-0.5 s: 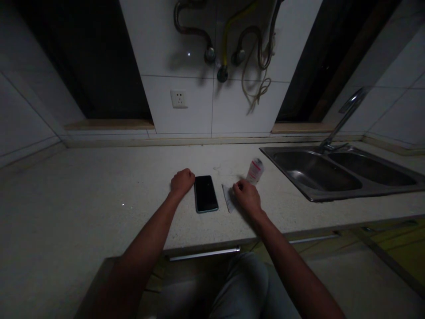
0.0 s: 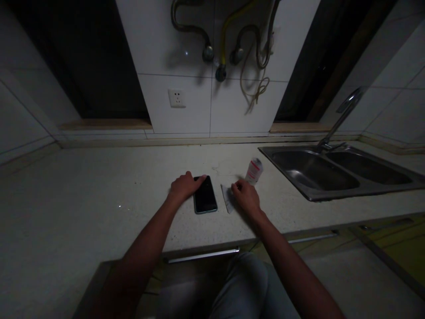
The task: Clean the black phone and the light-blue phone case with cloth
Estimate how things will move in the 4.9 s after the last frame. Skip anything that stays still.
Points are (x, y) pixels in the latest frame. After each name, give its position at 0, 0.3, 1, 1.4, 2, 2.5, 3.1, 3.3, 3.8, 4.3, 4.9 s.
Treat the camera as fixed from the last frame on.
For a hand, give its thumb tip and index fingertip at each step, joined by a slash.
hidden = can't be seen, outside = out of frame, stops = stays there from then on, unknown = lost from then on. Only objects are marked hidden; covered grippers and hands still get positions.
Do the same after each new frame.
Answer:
black phone: (205, 194) (205, 195) (203, 194) (201, 181) (203, 182) (201, 182) (202, 183) (203, 183) (207, 182) (204, 179) (201, 178)
left hand: (204, 177)/(192, 179) (215, 184)/(198, 178) (213, 190)/(196, 173) (209, 172)/(201, 170) (196, 167)/(208, 171) (192, 164)/(207, 171) (196, 167)/(209, 172) (197, 167)/(210, 171) (198, 165)/(213, 170) (193, 164)/(209, 168) (189, 165)/(206, 167)
right hand: (234, 184)/(234, 189) (233, 185)/(233, 189) (232, 185)/(232, 189) (231, 185)/(232, 189) (231, 186)/(231, 190) (230, 186)/(230, 190) (230, 186)/(230, 189) (230, 186)/(230, 190) (219, 186)/(218, 194) (214, 182)/(215, 189) (212, 181)/(209, 186)

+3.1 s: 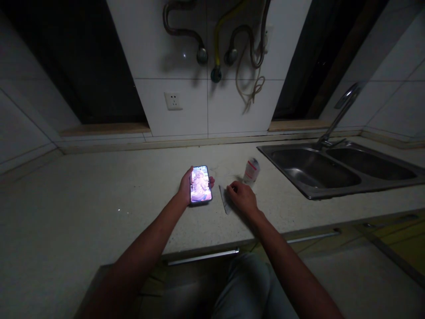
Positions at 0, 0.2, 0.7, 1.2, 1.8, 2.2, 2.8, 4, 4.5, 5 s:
right hand: (229, 186)/(229, 190) (228, 186)/(229, 190) (217, 187)/(216, 195) (212, 183)/(214, 190) (210, 182)/(207, 187) (210, 183)/(208, 186) (211, 179)/(210, 188) (221, 177)/(221, 180) (227, 175)/(226, 178) (228, 175)/(228, 179)

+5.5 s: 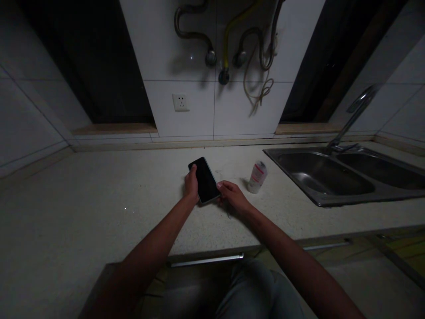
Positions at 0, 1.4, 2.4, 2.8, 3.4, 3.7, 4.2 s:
black phone: (205, 181) (208, 187) (213, 177) (212, 177) (208, 178) (211, 184) (210, 190)
light-blue phone case: hidden (210, 190) (218, 176) (217, 175) (210, 176) (212, 180) (213, 181)
left hand: (196, 163)/(202, 172) (208, 166)/(208, 177) (223, 186)/(211, 169) (221, 189)/(217, 176) (212, 183)/(212, 180) (212, 188)/(215, 183) (209, 190)/(215, 184)
right hand: (217, 184)/(217, 190) (213, 200)/(212, 198) (218, 192)/(215, 186) (219, 194)/(213, 186) (214, 192)/(210, 179) (217, 190)/(212, 185) (213, 192)/(213, 191)

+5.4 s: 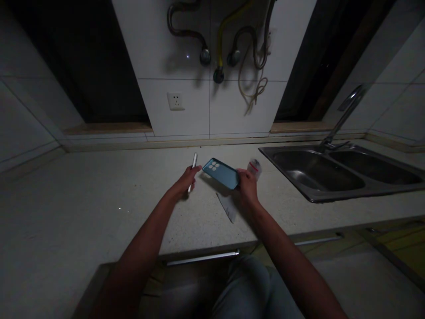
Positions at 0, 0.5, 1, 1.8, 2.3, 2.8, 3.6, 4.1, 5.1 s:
black phone: (192, 174) (185, 178) (183, 181) (179, 185) stops
light-blue phone case: (221, 174) (213, 192) (212, 194) (207, 195) stops
white and pink cleanser tube: (254, 170) (254, 170) (254, 170) (254, 170) (252, 174) (235, 181) (244, 179) stops
small white cloth: (227, 206) (227, 206) (227, 206) (227, 206) (227, 206) (227, 206) (227, 206) (232, 210) (221, 194)
left hand: (201, 168)/(197, 170) (196, 181)/(180, 174) (194, 180)/(179, 176) (197, 172)/(184, 167) (223, 183)/(223, 175) (232, 185)/(231, 184) (231, 187)/(231, 189) (229, 202)/(227, 201) (229, 189)/(224, 189)
right hand: (239, 170)/(236, 173) (223, 187)/(222, 181) (221, 189)/(220, 183) (251, 175)/(249, 171) (246, 175)/(249, 176) (242, 174)/(238, 177) (252, 172)/(250, 172) (254, 172)/(252, 172) (245, 174)/(247, 175)

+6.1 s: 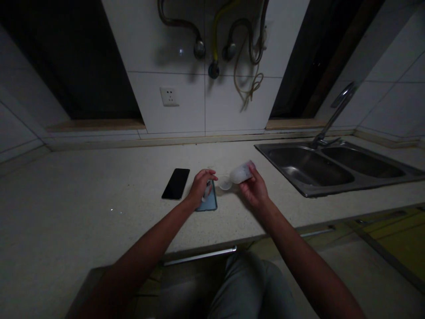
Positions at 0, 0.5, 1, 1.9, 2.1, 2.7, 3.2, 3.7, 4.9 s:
light-blue phone case: (207, 195) (207, 195) (207, 195) (207, 195) (207, 195) (207, 195) (202, 194) (216, 187) (206, 183)
white and pink cleanser tube: (240, 174) (242, 172) (233, 179) (256, 171) stops
small white cloth: (209, 189) (207, 193) (209, 196) (209, 175) (208, 175) (211, 173) (219, 173) (215, 174) (214, 194)
left hand: (213, 177)/(214, 174) (216, 172)/(225, 182) (217, 170)/(227, 183) (208, 171)/(206, 168) (210, 169)/(208, 166) (204, 171)/(201, 166) (204, 182)/(198, 178) (209, 174)/(209, 173) (194, 166)/(212, 169)
right hand: (249, 166)/(250, 164) (236, 173)/(239, 169) (224, 185)/(230, 172) (252, 170)/(265, 166) (243, 175)/(248, 169) (215, 172)/(214, 172) (221, 169)/(225, 170) (217, 173)/(219, 173) (217, 203)/(214, 205)

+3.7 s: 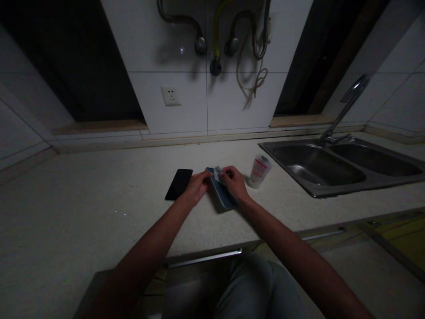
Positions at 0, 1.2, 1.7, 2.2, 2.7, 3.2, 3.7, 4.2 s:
light-blue phone case: (221, 190) (211, 188) (220, 200) (213, 191) (215, 196) (211, 188) (213, 186) (215, 192)
small white cloth: (218, 175) (218, 195) (218, 181) (218, 182) (219, 183) (223, 187) (227, 192) (234, 175)
left hand: (213, 175)/(212, 173) (197, 166)/(215, 169) (211, 172)/(225, 178) (202, 171)/(220, 174) (208, 172)/(223, 180) (200, 171)/(217, 174) (208, 167)/(215, 173) (214, 177)/(218, 174)
right hand: (221, 173)/(222, 174) (221, 204)/(218, 206) (219, 178)/(216, 181) (211, 199)/(203, 202) (225, 185)/(220, 184) (210, 200)/(204, 202) (233, 190)/(232, 193) (236, 175)/(236, 178)

